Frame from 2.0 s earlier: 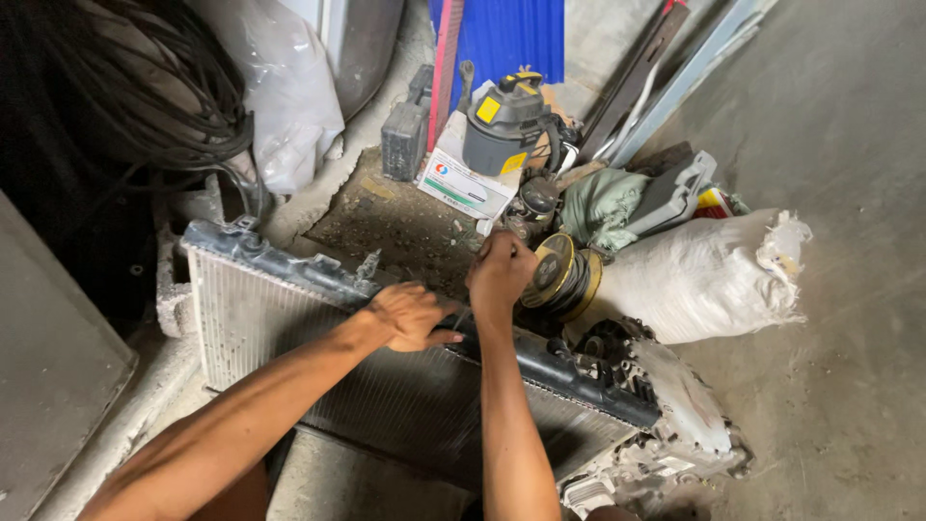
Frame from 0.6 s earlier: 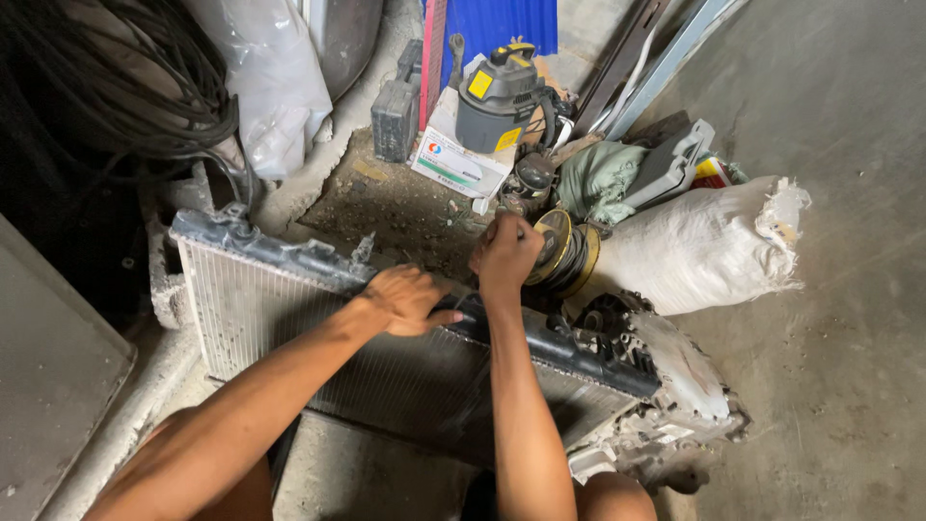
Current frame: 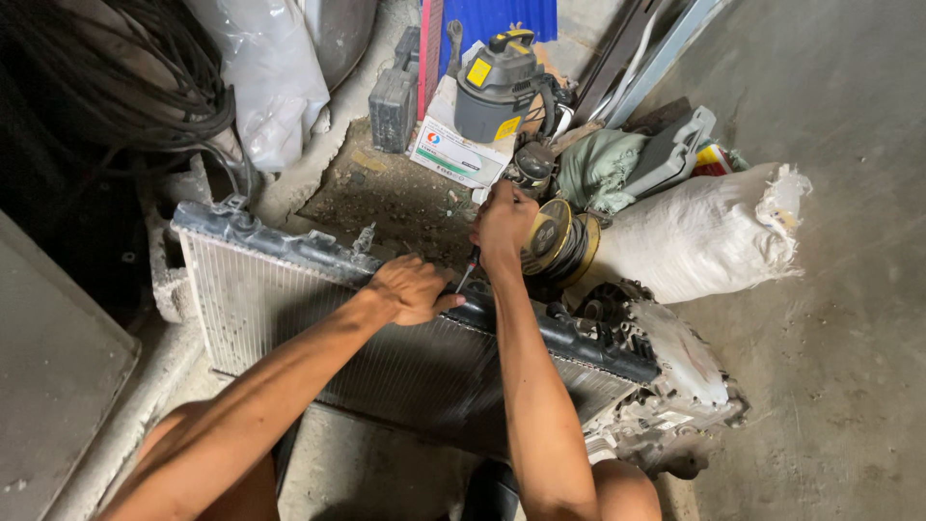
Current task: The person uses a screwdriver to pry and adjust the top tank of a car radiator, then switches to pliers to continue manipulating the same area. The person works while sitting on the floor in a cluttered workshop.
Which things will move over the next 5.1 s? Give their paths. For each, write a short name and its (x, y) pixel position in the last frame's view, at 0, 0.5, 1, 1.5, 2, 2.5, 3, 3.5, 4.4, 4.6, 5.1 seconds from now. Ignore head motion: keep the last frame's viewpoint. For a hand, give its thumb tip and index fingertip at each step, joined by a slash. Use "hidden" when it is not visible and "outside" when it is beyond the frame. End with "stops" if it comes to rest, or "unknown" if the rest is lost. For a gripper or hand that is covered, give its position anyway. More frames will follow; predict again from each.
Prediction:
car radiator with black top tank: (394, 344) (391, 341) (395, 344) (402, 343) (405, 352) (404, 354) (406, 351) (401, 348) (396, 347) (401, 349) (411, 356)
screwdriver with dark handle: (476, 252) (478, 242) (479, 269) (540, 319) (555, 352) (562, 351) (567, 353) (582, 361) (634, 393) (644, 409) (645, 410)
left hand: (461, 300)/(444, 284) (460, 290)/(446, 271) (447, 313)/(444, 281) (411, 327)/(440, 320) (422, 324)/(431, 313) (435, 337)/(444, 325) (442, 336)/(443, 322) (440, 341)/(448, 335) (497, 358)/(495, 351) (492, 361)/(497, 352) (541, 380)/(563, 366)
right hand: (500, 178)/(491, 203) (507, 177)/(500, 201) (498, 200)/(489, 227) (525, 279)/(517, 300) (530, 311)/(529, 329) (542, 308)/(536, 323) (547, 314)/(541, 314) (564, 314)/(555, 324) (635, 340)/(625, 348) (659, 348)/(647, 358) (659, 351)/(651, 357)

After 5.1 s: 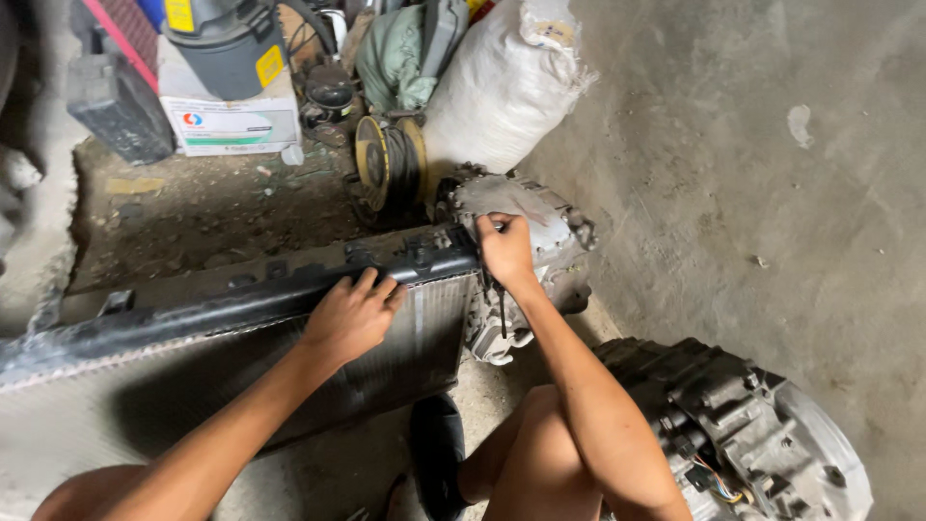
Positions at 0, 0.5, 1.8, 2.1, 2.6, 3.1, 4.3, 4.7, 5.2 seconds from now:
car radiator with black top tank: (217, 379) (234, 374) (281, 376) (288, 381) (342, 355) (341, 354) (311, 356) (289, 371) (292, 364)
screwdriver with dark handle: (499, 278) (523, 282) (529, 242) (536, 241) stops
left hand: (380, 314)/(396, 287) (381, 301)/(373, 292) (487, 252)/(481, 256) (466, 270)/(473, 271) (478, 271)/(475, 271) (485, 274)/(474, 270) (478, 269)/(475, 265) stops
right hand: (483, 217)/(482, 225) (498, 228)/(501, 233) (517, 237)/(524, 237) (522, 238)/(530, 236) stops

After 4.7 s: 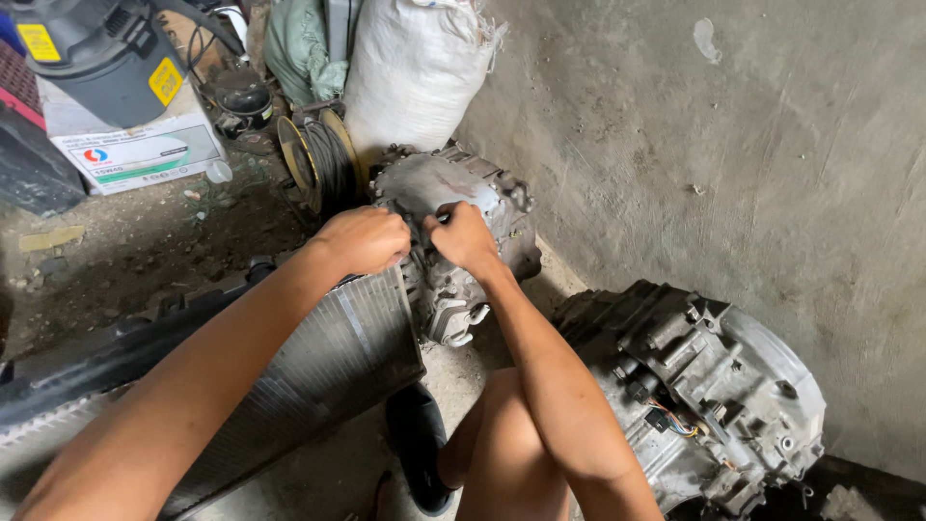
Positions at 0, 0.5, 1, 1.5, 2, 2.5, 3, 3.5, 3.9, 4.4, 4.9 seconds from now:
car radiator with black top tank: (203, 405) (204, 398) (190, 409) (121, 452) (116, 448) (101, 456) (109, 449) (137, 444) (160, 429) (154, 450) (136, 459)
screwdriver with dark handle: (444, 220) (447, 219) (437, 224) (415, 218) (336, 221) outside outside outside outside outside (30, 360)
left hand: (386, 256)/(387, 256) (383, 256)/(381, 258) (384, 249)/(381, 233) (266, 324)/(273, 308) (59, 361)/(44, 335) (54, 398)/(8, 348) (115, 390)/(94, 332) (115, 389)/(96, 331) (131, 374)/(111, 350) (133, 390)/(110, 368) (131, 383)/(115, 342)
right hand: (429, 221)/(440, 218) (432, 219)/(442, 219) (421, 226)/(431, 223) (400, 220)/(413, 215) (314, 171)/(320, 209) outside outside outside outside outside outside/(15, 310)

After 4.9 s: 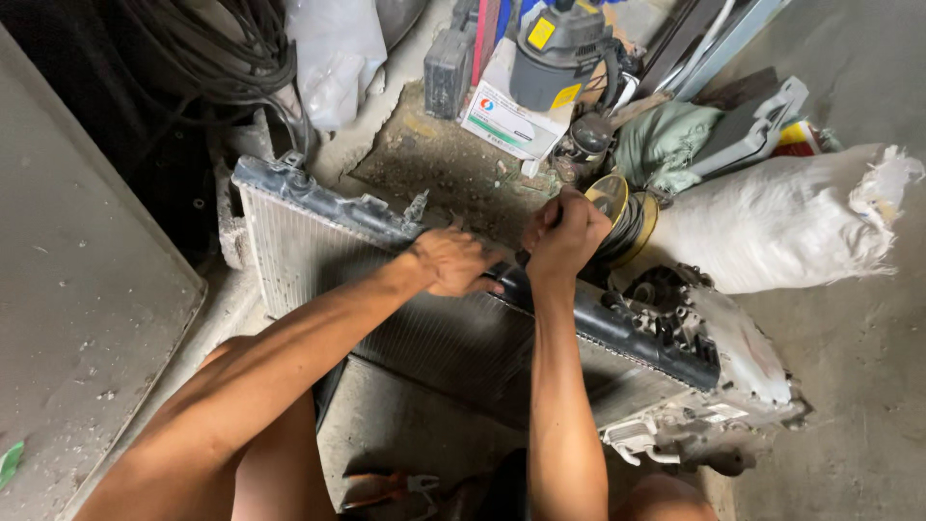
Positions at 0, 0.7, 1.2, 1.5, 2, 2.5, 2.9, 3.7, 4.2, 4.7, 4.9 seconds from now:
car radiator with black top tank: (449, 333) (454, 323) (450, 322) (450, 331) (449, 327) (444, 325) (442, 324) (435, 321) stops
screwdriver with dark handle: (527, 252) (530, 242) (528, 241) (540, 239) (541, 260) (532, 266) (527, 262) (523, 234) stops
left hand: (497, 292)/(500, 256) (500, 286)/(494, 252) (501, 281)/(495, 247) (500, 285)/(490, 259) (508, 292)/(495, 254) (518, 301)/(485, 252) (524, 301)/(483, 267) (532, 276)/(486, 266) (525, 258)/(489, 258) (523, 264)/(486, 266) (527, 264)/(496, 266)
right hand: (570, 193)/(554, 224) (565, 176)/(551, 205) (565, 164)/(556, 193) (585, 168)/(577, 191) (564, 206)/(549, 241) (559, 214)/(542, 253) (562, 207)/(540, 244) (561, 159)/(550, 188) (562, 144)/(552, 173) (551, 163)/(538, 194) (550, 154)/(540, 189)

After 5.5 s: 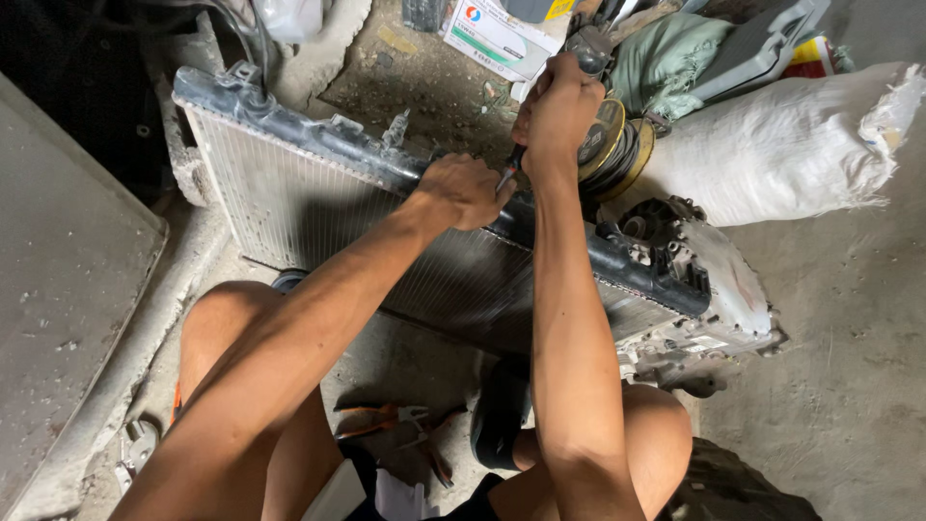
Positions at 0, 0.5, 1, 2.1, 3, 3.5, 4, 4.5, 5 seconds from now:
car radiator with black top tank: (420, 253) (421, 254) (426, 269) (441, 266) (434, 261) (434, 250) (430, 255) stops
screwdriver with dark handle: (517, 155) (517, 152) (531, 147) (525, 215) (510, 178) (516, 182) (511, 209) (531, 245) (509, 220)
left hand: (511, 183)/(477, 208) (509, 182)/(481, 196) (522, 179)/(489, 200) (504, 246)/(467, 204) (427, 214)/(445, 183) (422, 206)/(447, 173) (434, 221)/(448, 177) (436, 231)/(435, 193) (437, 229)/(437, 186)
right hand: (556, 58)/(549, 98) (557, 54)/(552, 92) (581, 50)/(562, 83) (568, 160)/(539, 203) (557, 95)/(534, 126) (574, 90)/(561, 141) (546, 155)/(512, 189) (574, 207)/(542, 240) (544, 182)/(516, 216)

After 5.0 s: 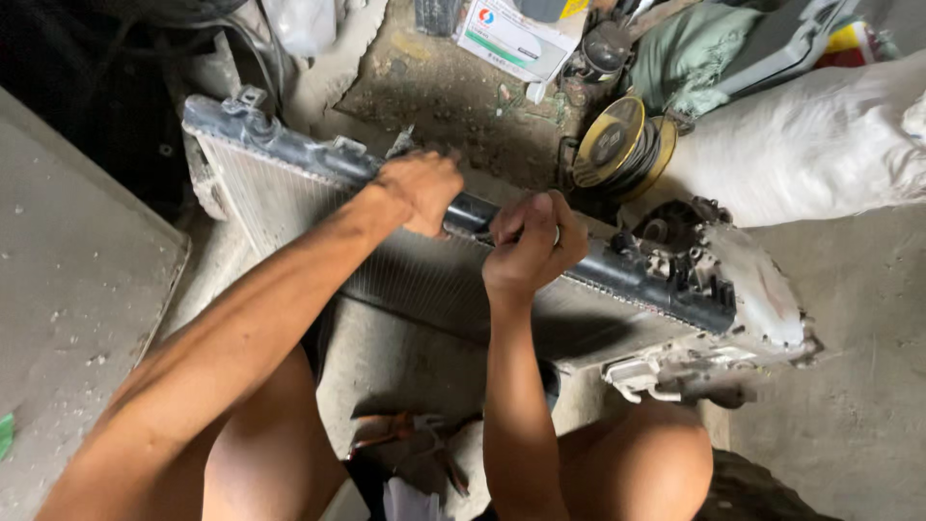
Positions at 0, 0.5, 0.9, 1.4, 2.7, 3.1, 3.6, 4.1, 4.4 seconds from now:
screwdriver with dark handle: (512, 236) (509, 196) (510, 189) (512, 182) (519, 187) (513, 169) (512, 169) (522, 162) (513, 179)
left hand: (445, 241)/(444, 197) (446, 237)/(445, 194) (444, 234)/(444, 189) (446, 228)/(446, 183) (480, 178)/(450, 184) (476, 176)/(451, 185) (479, 171)/(457, 176) (479, 179)/(459, 184) (475, 180)/(455, 184)
right hand: (547, 196)/(519, 232) (559, 115)/(535, 150) (560, 98)/(536, 135) (559, 76)/(537, 115) (583, 103)/(552, 152) (566, 69)/(538, 107) (566, 59)/(539, 92) (565, 61)/(554, 98) (556, 84)/(539, 117)

